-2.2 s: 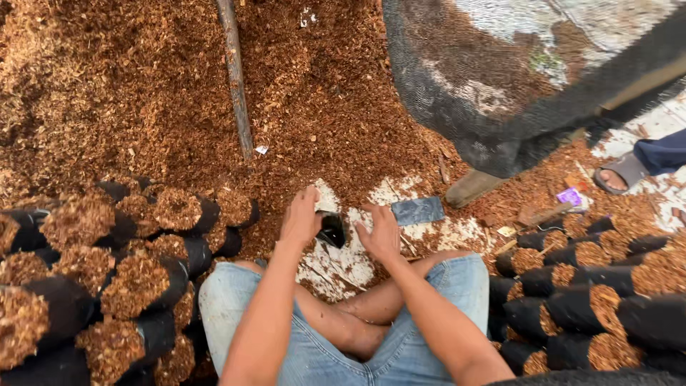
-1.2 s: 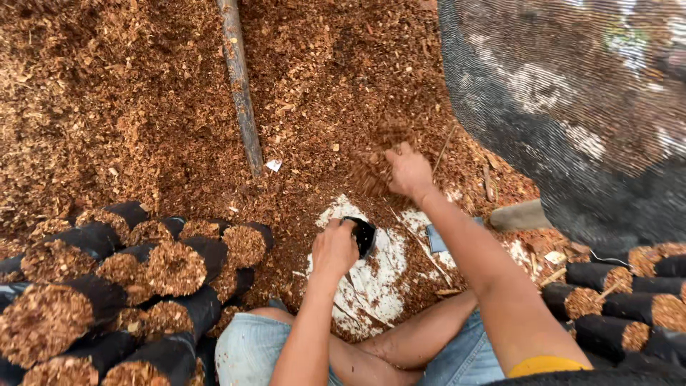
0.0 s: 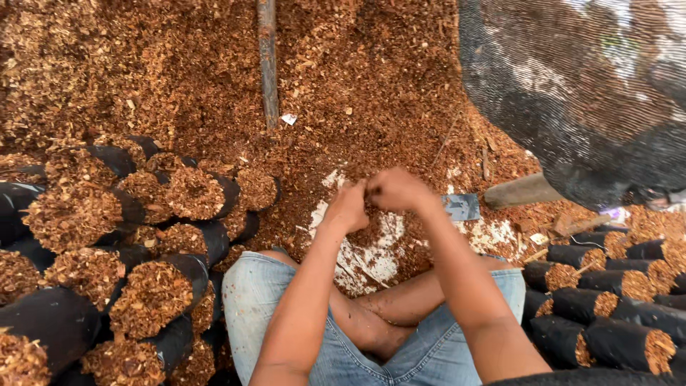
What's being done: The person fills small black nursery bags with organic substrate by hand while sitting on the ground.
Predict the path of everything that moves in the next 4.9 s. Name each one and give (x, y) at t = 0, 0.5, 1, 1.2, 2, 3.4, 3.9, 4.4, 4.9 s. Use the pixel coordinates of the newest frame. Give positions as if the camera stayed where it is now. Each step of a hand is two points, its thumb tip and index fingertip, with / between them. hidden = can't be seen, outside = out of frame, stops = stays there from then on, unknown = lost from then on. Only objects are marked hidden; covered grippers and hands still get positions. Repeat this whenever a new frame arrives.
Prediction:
black nursery bag: (368, 200) (365, 197) (368, 206) (369, 199) (373, 200) (370, 211) (371, 207) (372, 215) (371, 214)
left hand: (364, 230)/(367, 195) (358, 218)/(360, 185) (356, 219)/(359, 205) (355, 220)/(355, 200) (350, 208)/(355, 208) (356, 227)/(361, 206) (358, 227)/(366, 204) (361, 234)/(360, 221) (361, 227)/(362, 217)
right hand: (376, 208)/(369, 207) (369, 191)/(369, 170) (384, 186)/(382, 169) (369, 215)/(364, 193) (370, 214)/(369, 197) (387, 231)/(382, 219) (368, 219)/(370, 194) (312, 132)/(320, 83) (364, 180)/(364, 165)

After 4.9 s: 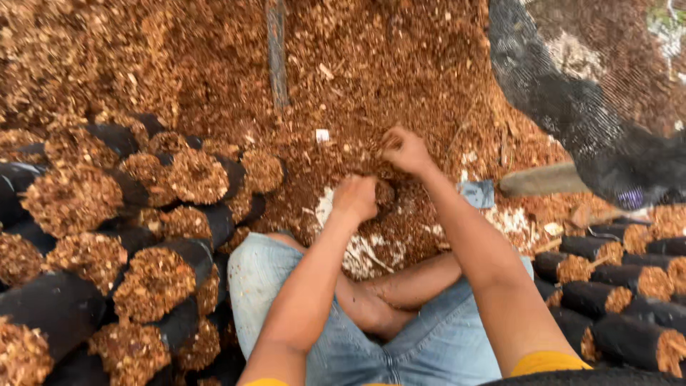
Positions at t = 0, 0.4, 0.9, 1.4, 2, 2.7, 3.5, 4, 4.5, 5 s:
black nursery bag: (381, 194) (378, 202) (380, 204) (378, 205) (389, 220) (382, 222) (372, 236) (365, 227) (367, 245) (366, 236)
left hand: (370, 207)/(372, 196) (363, 205)/(363, 209) (370, 201)/(363, 178) (355, 206)/(359, 186) (362, 218)/(365, 190) (377, 207)/(353, 193) (359, 243)/(354, 216) (360, 228)/(341, 212) (352, 233)/(354, 221) (357, 234)/(352, 213)
right hand: (375, 158)/(375, 143) (405, 148)/(392, 149) (405, 212)/(394, 174) (398, 214)/(406, 174) (396, 222)/(404, 188) (391, 207)/(386, 193) (388, 211)/(381, 183) (392, 253)/(393, 242) (378, 237)/(378, 223) (387, 230)/(381, 218)

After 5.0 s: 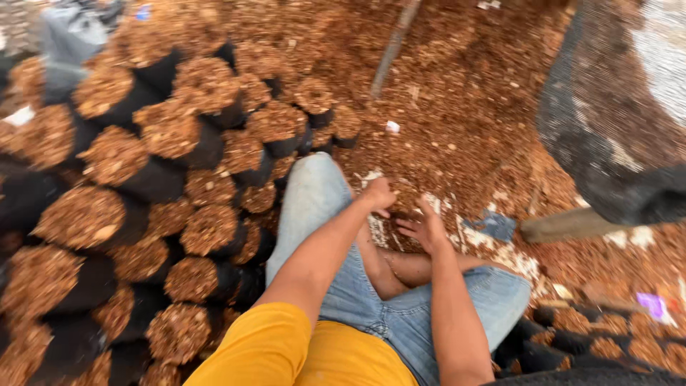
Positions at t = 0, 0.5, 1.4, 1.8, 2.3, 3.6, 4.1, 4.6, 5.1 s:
black nursery bag: (402, 202) (339, 227) (181, 208) (192, 205) (208, 186) hidden hidden hidden hidden
left hand: (394, 201)/(395, 191) (322, 226)/(336, 202) (196, 232)/(176, 210) (199, 232)/(170, 207) (353, 228)/(345, 214) (427, 193)/(406, 163) (429, 192)/(406, 166) (425, 193)/(403, 167) (422, 197)/(403, 167)
right hand: (421, 200)/(416, 203) (442, 193)/(434, 198) (392, 256)/(393, 256) (372, 238)/(364, 227) (476, 230)/(506, 206) (504, 127)/(513, 122) (530, 107)/(546, 87) (548, 65)/(554, 79) (494, 68)/(494, 72)

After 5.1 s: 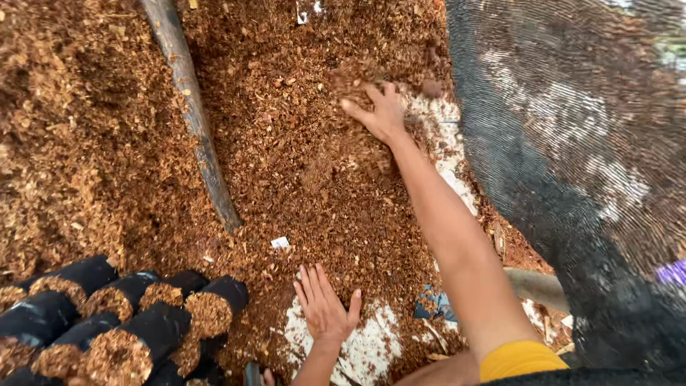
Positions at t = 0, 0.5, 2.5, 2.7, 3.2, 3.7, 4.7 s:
stack of flat black bags: (435, 305) (435, 305) (435, 305) (435, 305) (440, 294) (397, 373) hidden
left hand: (358, 295)/(318, 271) (363, 296)/(322, 272) (370, 298)/(344, 298) (372, 291)/(343, 298) (369, 315)/(337, 288) (382, 380)/(387, 362) (382, 383)/outside
right hand: (350, 105)/(357, 94) (432, 44)/(447, 48) (373, 167)/(368, 160) (410, 184)/(402, 175) (440, 304)/(447, 266) (387, 362)/(387, 353) outside

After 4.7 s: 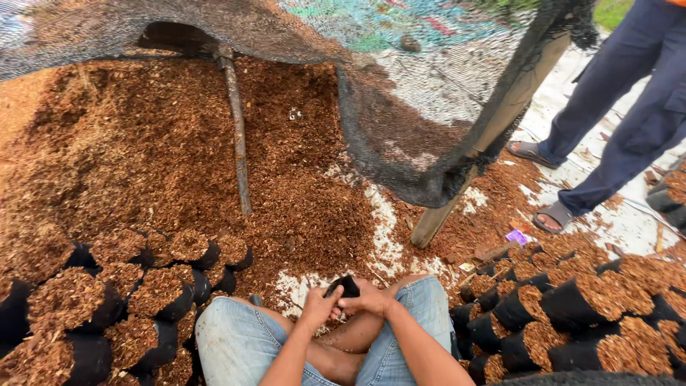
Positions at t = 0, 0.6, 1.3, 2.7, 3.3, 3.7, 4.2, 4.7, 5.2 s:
black nursery bag: (342, 287) (340, 282) (334, 303) (324, 285) (323, 279) (325, 283) stops
left hand: (344, 291)/(343, 302) (341, 303)/(345, 302) (331, 310)/(328, 308) (317, 297)/(317, 296) (328, 292)/(323, 285) (322, 289)/(322, 274) (324, 293)/(322, 290) stops
right hand: (339, 304)/(340, 298) (340, 286)/(345, 273) (337, 311)/(338, 306) (334, 256)/(330, 254) (310, 259)/(306, 251) (313, 255)/(302, 248) (317, 263)/(316, 255) (337, 273)/(325, 252) (320, 271)/(317, 261)

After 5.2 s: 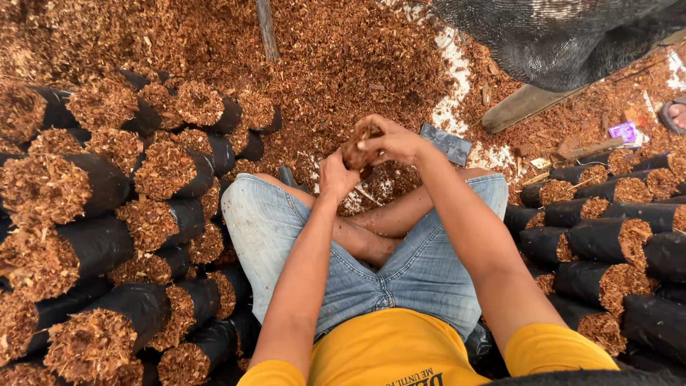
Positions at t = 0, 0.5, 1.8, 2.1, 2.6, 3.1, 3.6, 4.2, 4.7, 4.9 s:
black nursery bag: (359, 164) (354, 165) (356, 166) (356, 166) (358, 165) (360, 167) (361, 166) (360, 177) (338, 208) (248, 336)
left hand: (357, 174)/(358, 168) (360, 167)/(348, 153) (347, 149)/(335, 149) (353, 151)/(346, 143) (364, 170)/(358, 167) (353, 161)/(342, 146) (356, 158)/(344, 150) (363, 183)/(351, 172) (327, 223)/(332, 216) (227, 354)/(236, 330)
right hand: (360, 151)/(358, 135) (374, 156)/(365, 137) (371, 153)/(371, 140) (372, 160)/(369, 150) (389, 179)/(386, 173) (372, 161)/(376, 153) (382, 155)/(381, 160) (368, 163)/(373, 164) (394, 136)/(387, 146) (384, 143)/(382, 148)

